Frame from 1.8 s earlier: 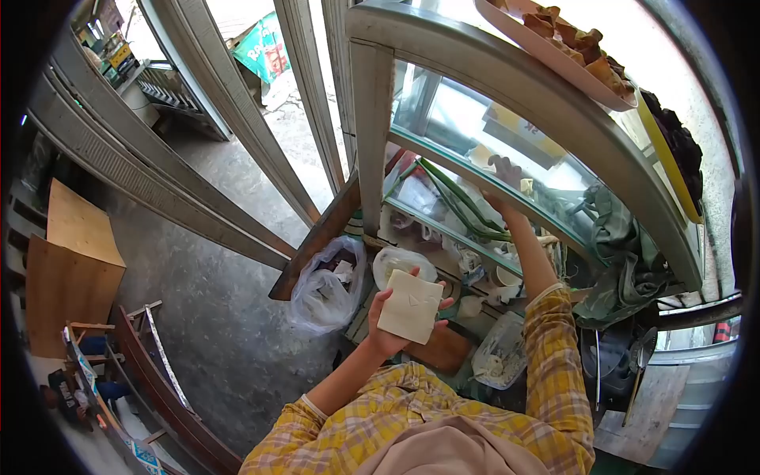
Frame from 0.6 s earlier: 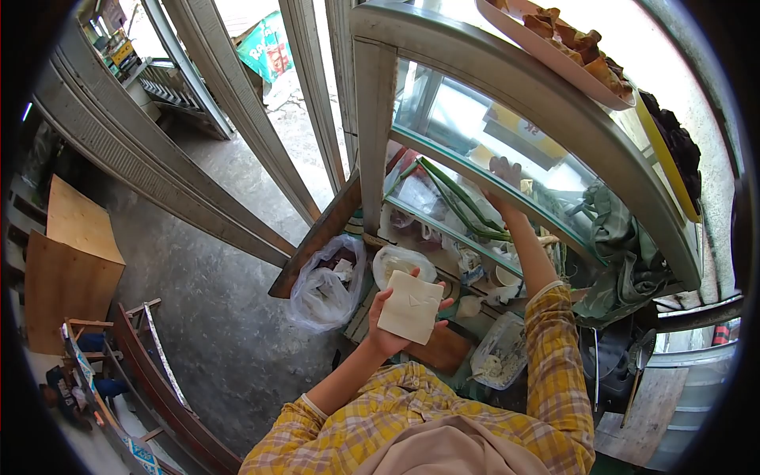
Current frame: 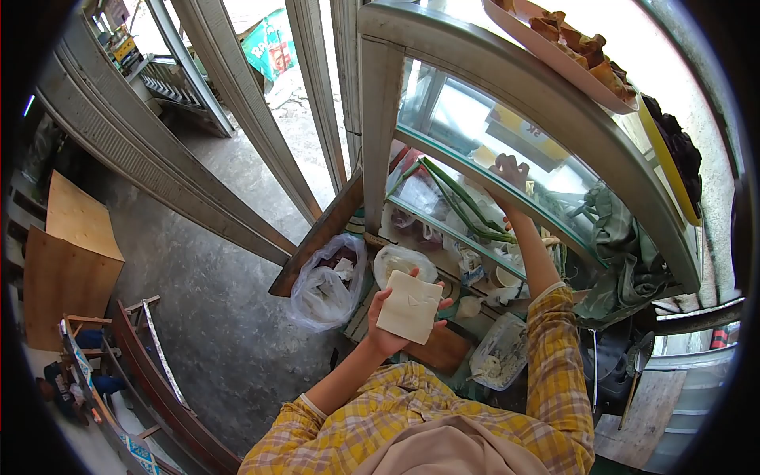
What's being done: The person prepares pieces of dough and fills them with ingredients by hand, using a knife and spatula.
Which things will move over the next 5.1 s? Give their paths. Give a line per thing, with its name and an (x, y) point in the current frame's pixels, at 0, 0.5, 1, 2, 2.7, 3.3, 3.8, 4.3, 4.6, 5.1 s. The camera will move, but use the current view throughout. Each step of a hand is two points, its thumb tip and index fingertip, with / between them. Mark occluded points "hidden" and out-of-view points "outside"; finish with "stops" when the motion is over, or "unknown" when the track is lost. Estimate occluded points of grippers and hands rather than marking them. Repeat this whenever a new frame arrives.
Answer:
stack of pale dough wrappers: (410, 306) (424, 302) (428, 296) (425, 351) (426, 340) (425, 340) (429, 338) (435, 342) (436, 342) (443, 343)
left hand: (388, 287)/(419, 269) (404, 280)/(433, 265) (408, 281)/(442, 265) (433, 332)/(457, 335) (415, 347)/(414, 338) (418, 335)/(417, 328) (422, 339)/(419, 329) (424, 360)/(457, 333) (425, 361)/(458, 336) (441, 356)/(460, 332)
right hand: (492, 178)/(494, 178) (482, 223)/(489, 219) (427, 336)/(434, 327) (456, 354)/(455, 351) (451, 344)/(460, 340) (444, 350)/(449, 345) (448, 349)/(455, 342) (443, 362)/(452, 354) (442, 362)/(450, 354) (444, 369)/(450, 360)

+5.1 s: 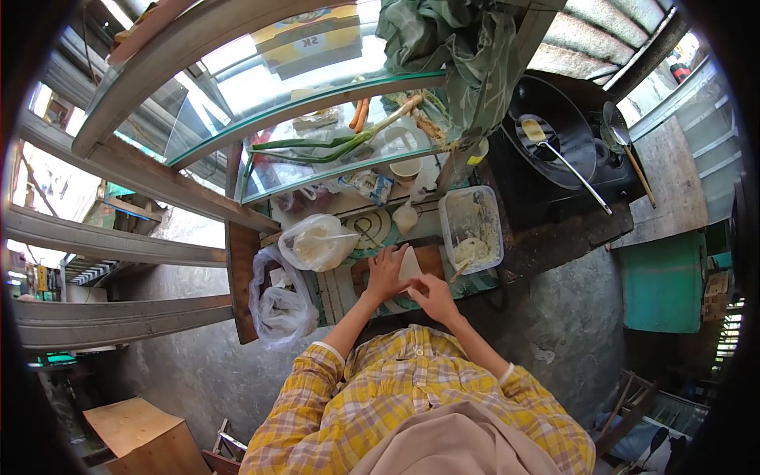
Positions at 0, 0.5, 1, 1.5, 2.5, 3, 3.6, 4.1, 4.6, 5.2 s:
kitchen knife: hidden hidden hidden (411, 222) (404, 275) (433, 288) stops
left hand: (412, 279)/(407, 246) (440, 245)/(438, 233) (431, 233)/(426, 226) (400, 240)/(394, 232) (412, 300)/(418, 287) (384, 287)/(372, 277) (398, 286)/(393, 284) (400, 287)/(392, 281) (402, 297)/(393, 254) (409, 294)/(404, 252)
right hand: (414, 290)/(412, 278) (500, 243)/(504, 235) (504, 247)/(506, 241) (498, 236)/(502, 231) (428, 300)/(430, 291) (438, 293)/(436, 300) stops

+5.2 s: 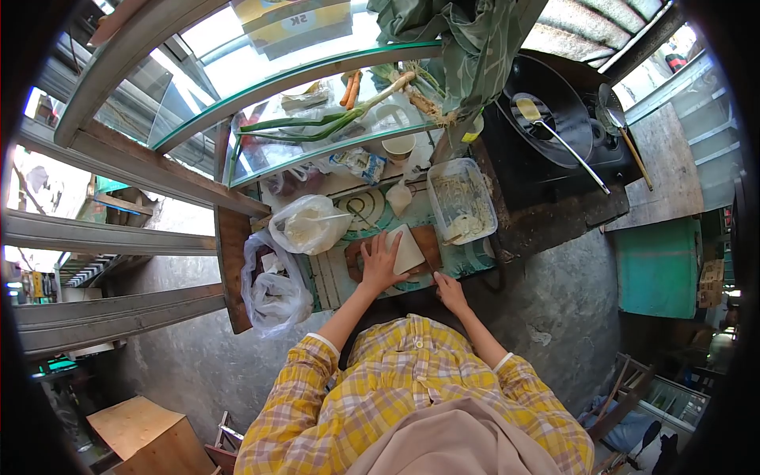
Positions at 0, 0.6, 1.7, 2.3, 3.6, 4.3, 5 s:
kitchen knife: (431, 268) (426, 261) (426, 261) (424, 260) (403, 262) stops
left hand: (405, 275)/(399, 232) (418, 266)/(412, 226) (419, 265)/(408, 226) (418, 266)/(406, 226) (394, 282)/(376, 240) (393, 280)/(380, 240) (394, 280)/(383, 248)
right hand: (436, 273)/(434, 284) (437, 277)/(433, 289) (436, 271)/(434, 284) (433, 270)/(432, 281) (415, 276)/(417, 290) stops

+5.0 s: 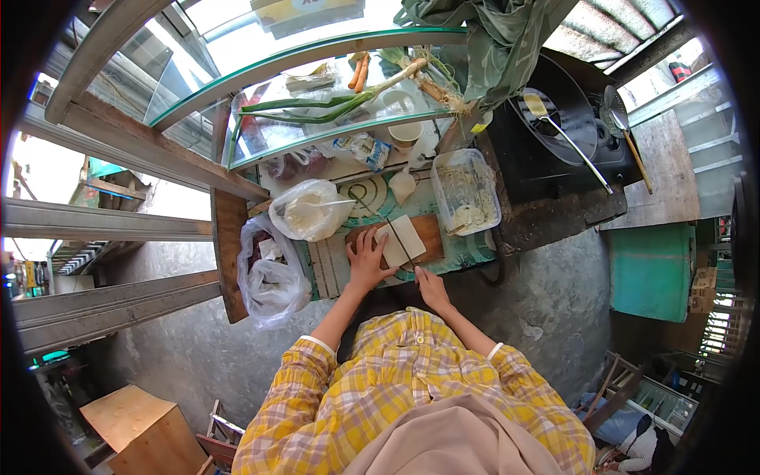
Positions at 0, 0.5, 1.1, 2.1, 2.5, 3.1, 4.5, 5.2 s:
left hand: (395, 270)/(386, 236) (395, 270)/(386, 236) (395, 270)/(386, 236) (395, 270)/(386, 235) (397, 265)/(385, 233) (422, 223)/(422, 202) (397, 249)/(384, 223) (403, 260)/(384, 229)

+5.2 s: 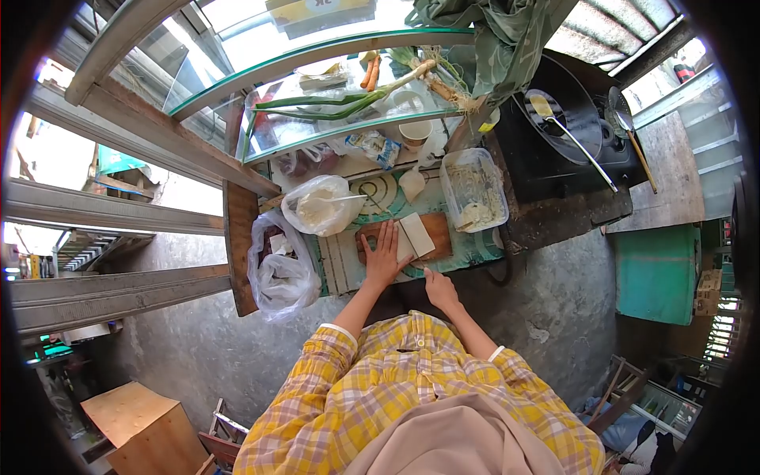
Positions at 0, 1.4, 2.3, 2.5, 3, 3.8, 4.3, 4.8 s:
kitchen knife: (417, 253) (449, 265) (459, 263) (460, 264) (460, 265) (458, 265) (452, 262) (442, 261)
left hand: (412, 256)/(394, 226) (404, 256)/(388, 224) (411, 260)/(412, 253) (425, 246)/(426, 241) (415, 220)/(412, 217) (417, 220)/(414, 214) (393, 241)/(382, 235) (397, 248)/(382, 232)
right hand: (428, 270)/(430, 280) (465, 282)/(466, 295) (467, 271)/(468, 283) (467, 273)/(466, 282) (467, 274)/(466, 283) (466, 275)/(465, 283) (458, 270)/(459, 281) (448, 268)/(447, 280)

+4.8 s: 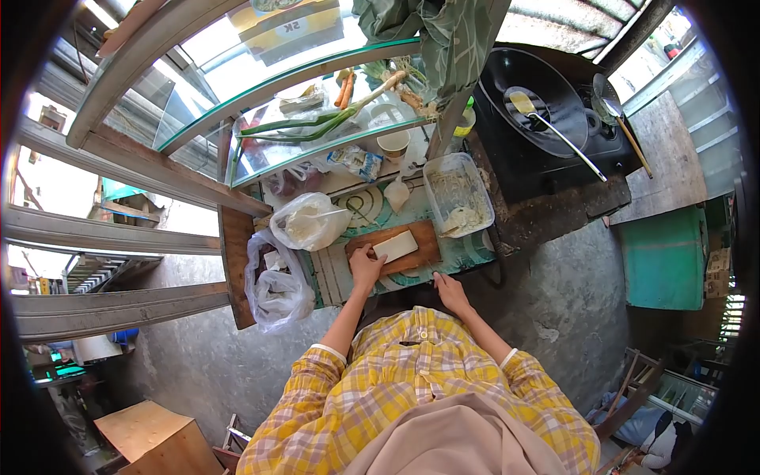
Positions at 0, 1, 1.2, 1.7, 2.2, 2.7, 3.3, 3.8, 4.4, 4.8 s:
left hand: (386, 258)/(370, 244) (385, 266)/(374, 241) (404, 260)/(393, 230) (412, 252)/(405, 228) (412, 252)/(407, 230) (413, 254)/(406, 229) (412, 248)/(405, 223) (402, 255)/(389, 226) (390, 267)/(376, 256) (389, 264)/(375, 255)

